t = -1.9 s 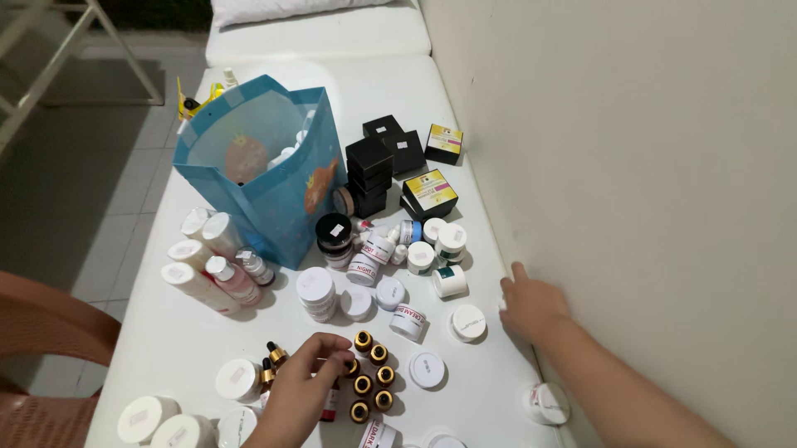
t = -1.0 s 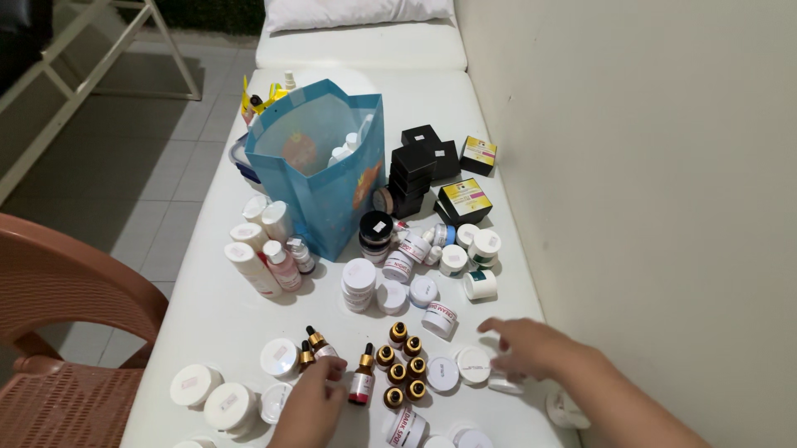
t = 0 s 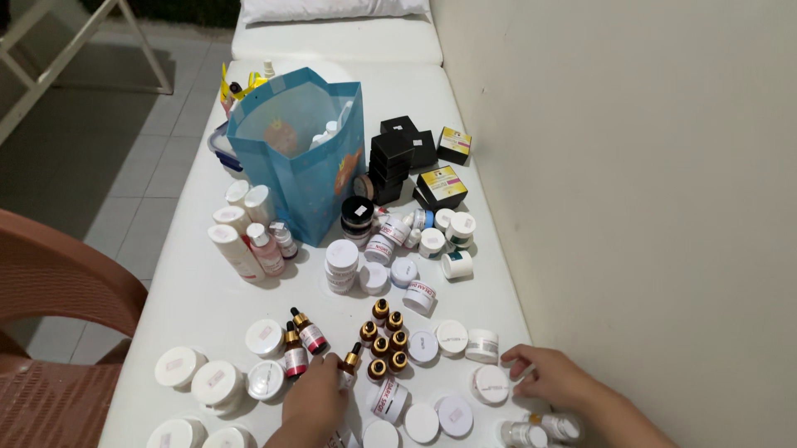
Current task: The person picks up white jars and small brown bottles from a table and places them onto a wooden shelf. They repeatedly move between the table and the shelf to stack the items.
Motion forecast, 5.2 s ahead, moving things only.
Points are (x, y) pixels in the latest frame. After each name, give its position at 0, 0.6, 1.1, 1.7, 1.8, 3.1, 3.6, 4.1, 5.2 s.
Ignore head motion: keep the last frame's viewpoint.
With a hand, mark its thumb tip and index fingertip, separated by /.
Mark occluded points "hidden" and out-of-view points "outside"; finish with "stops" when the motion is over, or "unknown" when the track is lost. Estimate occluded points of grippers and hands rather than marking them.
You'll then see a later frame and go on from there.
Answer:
white jar with red-marked label: (489, 385) (482, 368) stops
brown dropper bottle: (349, 366) (333, 378) (357, 418) (437, 383) (449, 370) (444, 361) (429, 340) hidden hidden
small bunch of brown dropper bottles: (301, 343) (301, 343) (301, 343) (301, 343) (301, 343) (325, 326) (336, 323) (348, 332) (347, 356)
left hand: (344, 394)/(337, 370) (344, 397)/(331, 361) (353, 442)/(364, 405) (329, 379)/(336, 358) (316, 352)/(322, 340) (346, 311)/(333, 302) (363, 323)/(355, 318) (365, 352)/(377, 301) (378, 344)/(384, 319)
right hand: (520, 394)/(505, 365) (526, 391)/(513, 370) (465, 422)/(454, 403) (436, 355)/(419, 372) (450, 344)/(436, 356) (439, 330)/(434, 336) (385, 356)/(423, 305) (364, 372)/(388, 295) (382, 344)/(392, 327)

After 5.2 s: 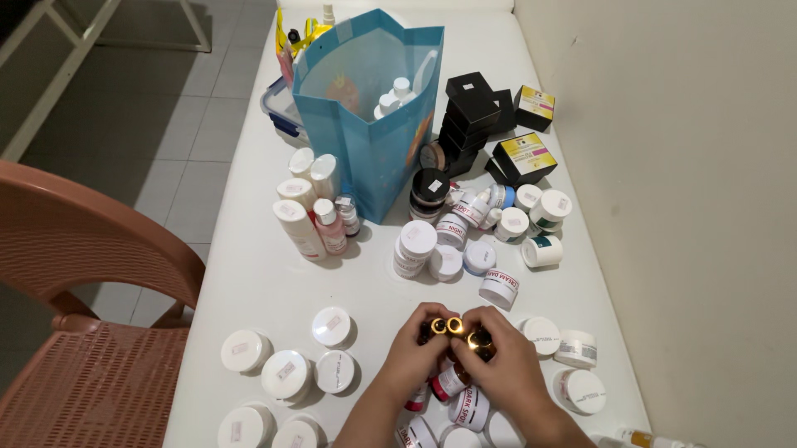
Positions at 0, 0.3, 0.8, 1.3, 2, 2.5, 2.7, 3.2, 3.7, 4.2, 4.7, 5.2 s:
small bunch of brown dropper bottles: (423, 361) (424, 361) (410, 355) (370, 406) outside outside hidden hidden hidden hidden hidden hidden
large bunch of brown dropper bottles: (458, 351) (459, 356) (477, 354) (467, 366) outside hidden hidden hidden hidden hidden hidden hidden
left hand: (446, 340)/(452, 312) (450, 330)/(449, 315) (409, 317)/(414, 320) (353, 362)/(361, 362) outside outside unknown
right hand: (457, 345)/(467, 325) (459, 342)/(462, 332) (489, 320)/(490, 322) (485, 309)/(483, 314) outside outside outside unknown

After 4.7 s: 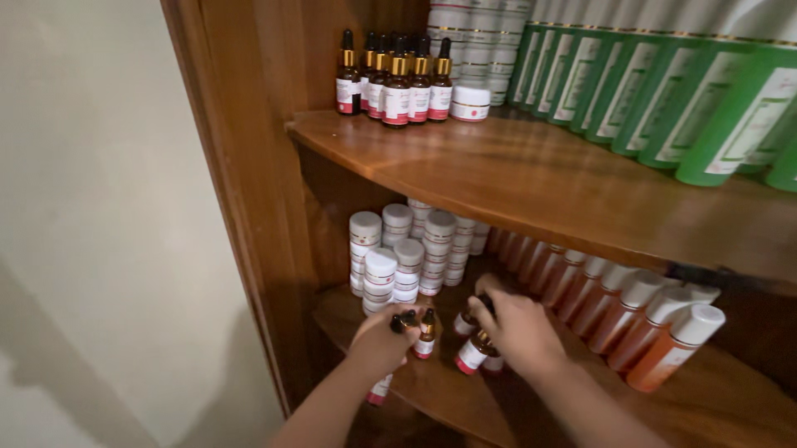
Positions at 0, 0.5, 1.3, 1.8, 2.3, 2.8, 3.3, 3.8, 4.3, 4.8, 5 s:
small bunch of brown dropper bottles: (396, 342) (437, 380) (458, 383) (454, 383) (429, 389) (426, 395) (372, 365) (367, 353) (367, 339) (366, 326) (369, 322)
large bunch of brown dropper bottles: (477, 339) (480, 341) (507, 342) (478, 358) stops
brown dropper bottle: hidden hidden (474, 324) (474, 324) (474, 324) (474, 324) (474, 324) (418, 334) (412, 331) (405, 319) (403, 315)
left hand: (416, 333)/(417, 314) (465, 363)/(458, 345) (483, 371)/(466, 337) (479, 371)/(470, 342) (451, 347)/(456, 368) (443, 353)/(467, 345) (397, 335)/(393, 341) (391, 335)/(377, 314) (388, 349)/(376, 326) (384, 340)/(374, 320) (386, 336)/(375, 319)
right hand: (471, 299)/(480, 296) (469, 314)/(480, 303) (527, 287)/(507, 309) (579, 291)/(550, 290) (559, 360)/(560, 352) (475, 387)/(482, 354) (431, 346)/(435, 322) (429, 323)/(426, 312) (422, 320)/(411, 305) (413, 304)/(407, 292) (408, 300)/(404, 287)

